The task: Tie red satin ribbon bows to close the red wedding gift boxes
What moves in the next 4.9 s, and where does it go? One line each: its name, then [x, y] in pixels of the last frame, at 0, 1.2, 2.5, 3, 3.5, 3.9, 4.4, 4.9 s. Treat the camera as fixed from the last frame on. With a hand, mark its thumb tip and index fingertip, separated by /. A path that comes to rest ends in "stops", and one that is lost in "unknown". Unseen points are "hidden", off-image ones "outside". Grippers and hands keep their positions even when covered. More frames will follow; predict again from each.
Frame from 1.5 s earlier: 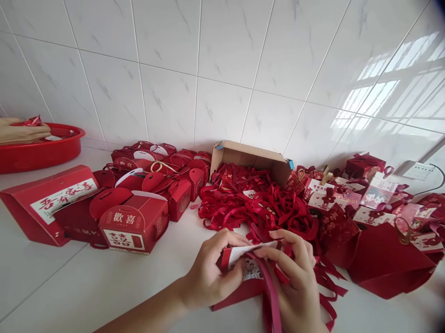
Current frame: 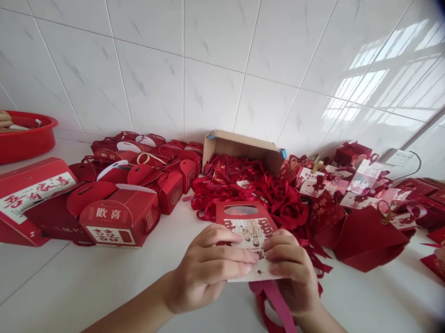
red gift box with cream illustrated panel: [245, 239] [252, 255] [252, 279] [258, 248] [275, 235] stops
red satin ribbon: [273, 298] [266, 232] [290, 244] [285, 267] [281, 278] [280, 284] [279, 283] [280, 275]
left hand: [235, 262]/[254, 272] [258, 213]/[262, 217] [295, 238]/[299, 246] [272, 256]/[294, 259] [269, 257]/[269, 247] [271, 253]/[273, 261] [269, 249]/[270, 261] [270, 245]/[270, 255]
right hand: [267, 272]/[270, 271] [269, 262]/[280, 262] [277, 254]/[284, 249] [275, 258]/[283, 252] [280, 264]/[278, 258] [276, 266]/[278, 261] [279, 264]/[278, 259] [275, 259]/[277, 254]

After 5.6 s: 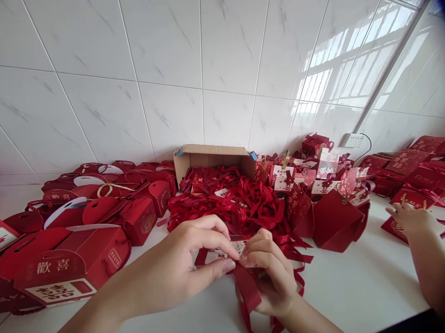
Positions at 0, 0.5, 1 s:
red gift box with cream illustrated panel: [235, 250] [237, 251] [226, 255]
red satin ribbon: [246, 287] [246, 286] [248, 239]
left hand: [231, 262]/[242, 267] [235, 268]/[231, 278] [232, 239]/[238, 246]
right hand: [243, 271]/[243, 267] [241, 272]/[244, 267] [241, 244]/[242, 239]

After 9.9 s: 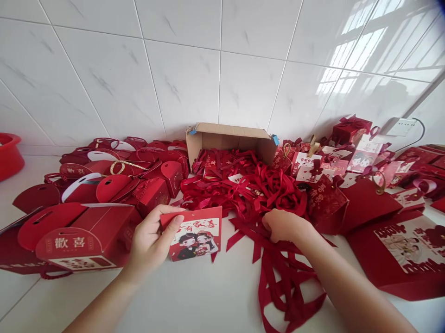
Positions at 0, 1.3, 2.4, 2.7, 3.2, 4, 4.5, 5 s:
red gift box with cartoon bride and groom: [195, 234] [195, 234] [203, 252] [207, 257] [208, 263] stops
red satin ribbon: hidden [247, 210] [221, 259] [222, 267] [221, 269] [220, 272] [221, 274] [221, 276]
left hand: [183, 216]/[179, 214] [183, 217]/[181, 215] [196, 235]/[200, 230] [201, 251]/[207, 243] [203, 258]/[213, 247] stops
right hand: [280, 241]/[271, 237] [266, 200]/[259, 187] [228, 258]/[232, 255] [227, 241]/[231, 249] [218, 249]/[226, 251] [220, 246]/[220, 250] [220, 245]/[223, 249] [220, 243]/[223, 246]

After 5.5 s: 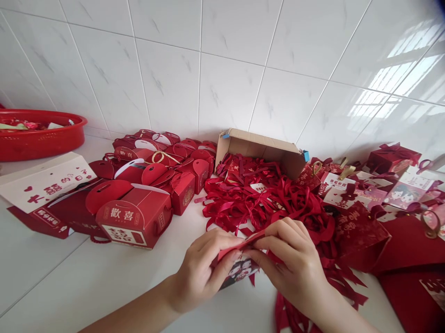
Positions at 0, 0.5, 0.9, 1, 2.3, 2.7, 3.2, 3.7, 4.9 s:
red gift box with cartoon bride and groom: [238, 263] [239, 258] [239, 256] [236, 247] [240, 258] [239, 288] [244, 262] [259, 239] [283, 231]
red satin ribbon: [252, 276] [251, 272] [254, 263] [255, 254] [225, 207] [234, 220] [242, 233] [262, 228] [275, 197]
left hand: [232, 254]/[245, 246] [235, 258]/[249, 250] [231, 249]/[236, 226] [241, 242]/[236, 206] unknown
right hand: [251, 244]/[256, 252] [250, 248]/[261, 252] [247, 239]/[254, 245] [248, 223]/[259, 236] [252, 243]/[253, 243] [249, 270]/[252, 264] [260, 256]/[260, 254] [270, 231]/[277, 238] [286, 203]/[293, 203]

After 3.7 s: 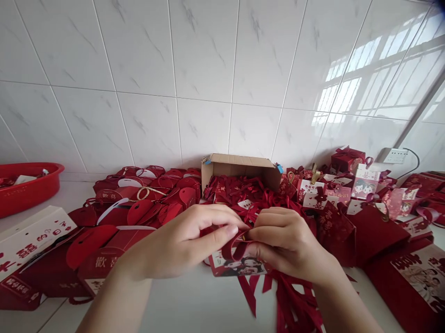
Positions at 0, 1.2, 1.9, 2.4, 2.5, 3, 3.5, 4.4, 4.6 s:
red gift box with cartoon bride and groom: [236, 257] [252, 245] [249, 219] [252, 217] [253, 212] [256, 219] [253, 223] [247, 235] [242, 246]
red satin ribbon: [238, 247] [243, 219] [238, 241] [237, 240] [237, 243] [237, 251] [233, 257] [234, 229] [239, 210]
left hand: [237, 229]/[251, 232] [248, 246]/[252, 215] [245, 251]/[257, 232] [240, 229]/[258, 236] [244, 228]/[261, 239] [250, 249]/[264, 234] [242, 244]/[257, 254] [240, 224]/[257, 226] [242, 220]/[250, 204]
right hand: [243, 248]/[254, 253] [252, 222]/[257, 221] [260, 229]/[258, 241] [251, 233]/[258, 218] [254, 234]/[258, 227] [261, 240]/[260, 242] [260, 247]/[259, 248] [248, 227]/[247, 226] [245, 220]/[248, 214]

